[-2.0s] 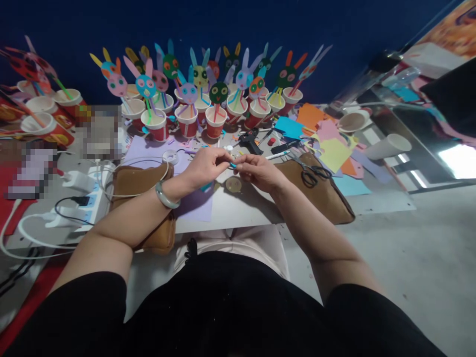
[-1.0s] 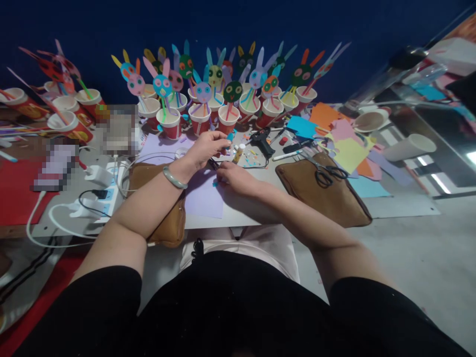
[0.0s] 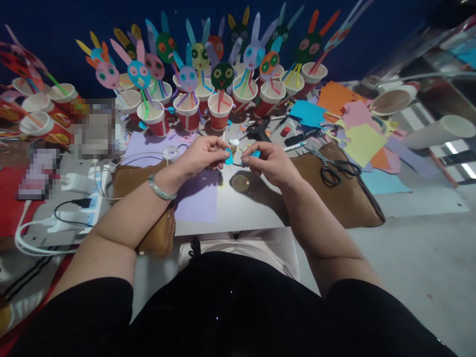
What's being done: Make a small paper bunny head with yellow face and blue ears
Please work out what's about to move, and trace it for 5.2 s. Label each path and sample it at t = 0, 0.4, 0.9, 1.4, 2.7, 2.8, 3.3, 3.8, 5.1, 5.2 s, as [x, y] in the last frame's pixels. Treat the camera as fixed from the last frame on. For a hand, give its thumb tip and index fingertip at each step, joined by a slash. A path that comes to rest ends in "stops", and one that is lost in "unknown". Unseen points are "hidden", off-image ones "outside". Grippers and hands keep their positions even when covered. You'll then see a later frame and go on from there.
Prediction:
blue paper bunny ear: [229, 157] [229, 167] [230, 180] [228, 182] [220, 168] [221, 169] [221, 178] [215, 169] [222, 162] [223, 161]
blue paper bunny ear: [254, 155] [245, 163] [237, 176] [236, 177] [227, 167] [228, 168] [229, 179] [222, 170] [228, 160] [229, 158]
yellow glue stick: [234, 147] [234, 147] [234, 147] [234, 147] [234, 137] [230, 132] [223, 135] [251, 151] [273, 140] [266, 147]
left hand: [233, 154]/[228, 149] [233, 158]/[229, 158] [233, 173]/[236, 171] [234, 174]/[232, 177] [226, 164]/[224, 163] [226, 164]/[225, 164] [229, 176]/[228, 174] [223, 167]/[221, 165] [228, 158]/[226, 157] [229, 157]/[226, 155]
right hand: [239, 158]/[244, 157] [233, 173]/[238, 151] [229, 186]/[223, 152] [231, 185]/[222, 149] [234, 151]/[241, 135] [236, 148]/[239, 133] [227, 132]/[222, 132] [246, 141]/[249, 152] [267, 128]/[259, 144] [259, 133]/[257, 151]

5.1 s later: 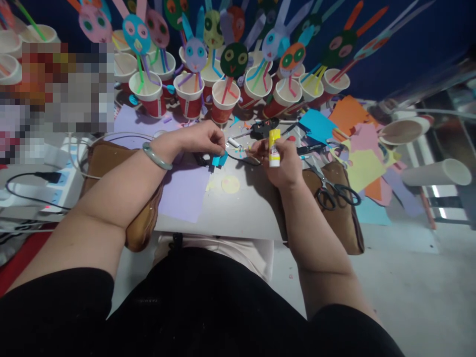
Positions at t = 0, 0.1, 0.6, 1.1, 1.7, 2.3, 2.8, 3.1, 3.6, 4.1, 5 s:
blue paper bunny ear: [216, 160] [217, 159] [225, 163] [228, 144] [228, 151] [227, 157] [230, 162] [227, 163] hidden hidden [228, 165]
blue paper bunny ear: [222, 160] [224, 158] [231, 163] [234, 143] [235, 151] [232, 155] [233, 159] [234, 160] hidden hidden [233, 161]
yellow glue stick: [274, 148] [265, 153] [260, 152] [258, 150] [254, 152] [251, 166] [259, 144] [255, 160] [258, 157] [257, 155] [255, 153]
left hand: [223, 157]/[221, 155] [225, 156]/[222, 153] [233, 160]/[228, 157] [232, 140]/[230, 137] [236, 145]/[229, 142] [230, 150]/[230, 150] [228, 153]/[229, 155] [230, 153]/[228, 155] [226, 161]/[230, 167] [228, 164]/[233, 166] [227, 157]/[229, 157]
right hand: [271, 132]/[260, 148] [262, 137]/[256, 155] [258, 137]/[253, 153] [254, 139]/[248, 151] [248, 142]/[245, 149] [242, 160]/[242, 164] [252, 145]/[257, 147] [249, 152]/[245, 159] [252, 153]/[258, 158] [253, 152]/[261, 157] [249, 155]/[254, 157]

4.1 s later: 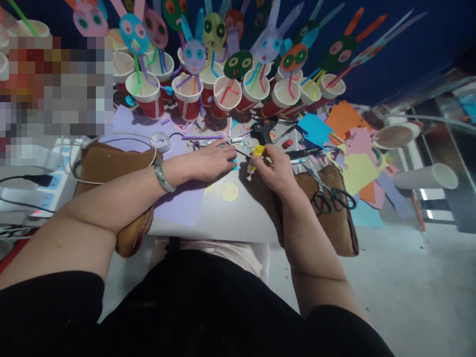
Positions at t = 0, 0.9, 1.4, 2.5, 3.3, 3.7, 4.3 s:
yellow glue stick: [255, 159] [253, 157] [246, 160] stops
left hand: [226, 167]/[231, 169] [225, 160]/[227, 159] [219, 160]/[228, 164] stops
right hand: [251, 156]/[259, 160] [248, 158]/[253, 161] [241, 164]/[243, 163] [237, 165]/[236, 163] [239, 165]/[241, 164] [236, 164]/[237, 163] [238, 165]/[238, 161]

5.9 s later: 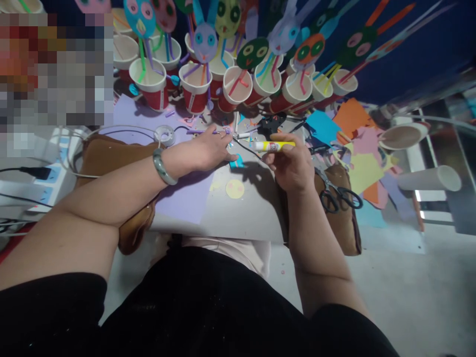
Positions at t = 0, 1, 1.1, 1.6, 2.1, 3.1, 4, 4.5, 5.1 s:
yellow glue stick: [272, 146] [282, 147] [277, 153] [276, 152] [287, 150] [281, 146] [254, 137] [255, 138] [272, 141]
left hand: [225, 155]/[232, 158] [223, 158]/[234, 159] [223, 158]/[234, 159] [222, 158]/[234, 159] [222, 159]/[234, 158] [225, 155]/[240, 155] [279, 129]/[252, 146] [284, 138]/[255, 147] [236, 150]/[239, 141]
right hand: [283, 138]/[273, 141] [284, 155]/[277, 148] [276, 162]/[274, 151] [279, 146]/[271, 145] [296, 139]/[280, 146] [283, 139]/[282, 136] [248, 160]/[260, 151] [266, 153]/[249, 170] [275, 141]/[271, 141]

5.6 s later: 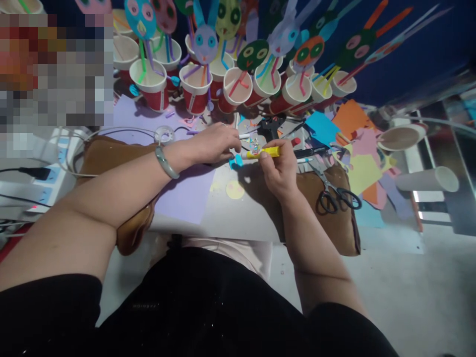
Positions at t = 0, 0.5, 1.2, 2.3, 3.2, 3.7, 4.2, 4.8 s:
yellow glue stick: [262, 153] [249, 160] [247, 163] [247, 158] [246, 157] [263, 153] [249, 159] [247, 158]
right hand: [260, 152]/[260, 146] [244, 163]/[243, 159] [239, 166]/[240, 163] [240, 159]/[241, 157] [239, 156]/[243, 158] [257, 148]/[257, 152] [241, 155]/[244, 158] [240, 156]/[244, 158]

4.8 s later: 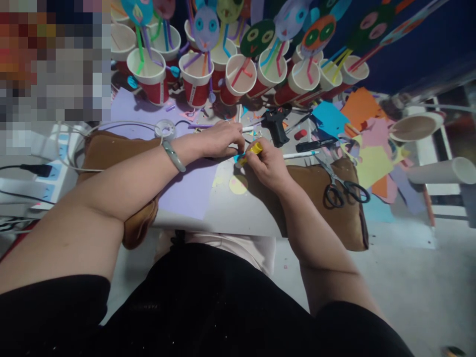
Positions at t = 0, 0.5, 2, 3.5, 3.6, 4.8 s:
yellow glue stick: [251, 152] [253, 151] [258, 150] [265, 166] [262, 167] [260, 167]
right hand: [243, 149]/[248, 152] [247, 147]/[252, 152] [253, 148]/[256, 151] [256, 166]/[255, 166] [253, 168]/[249, 166] [253, 169]/[248, 166]

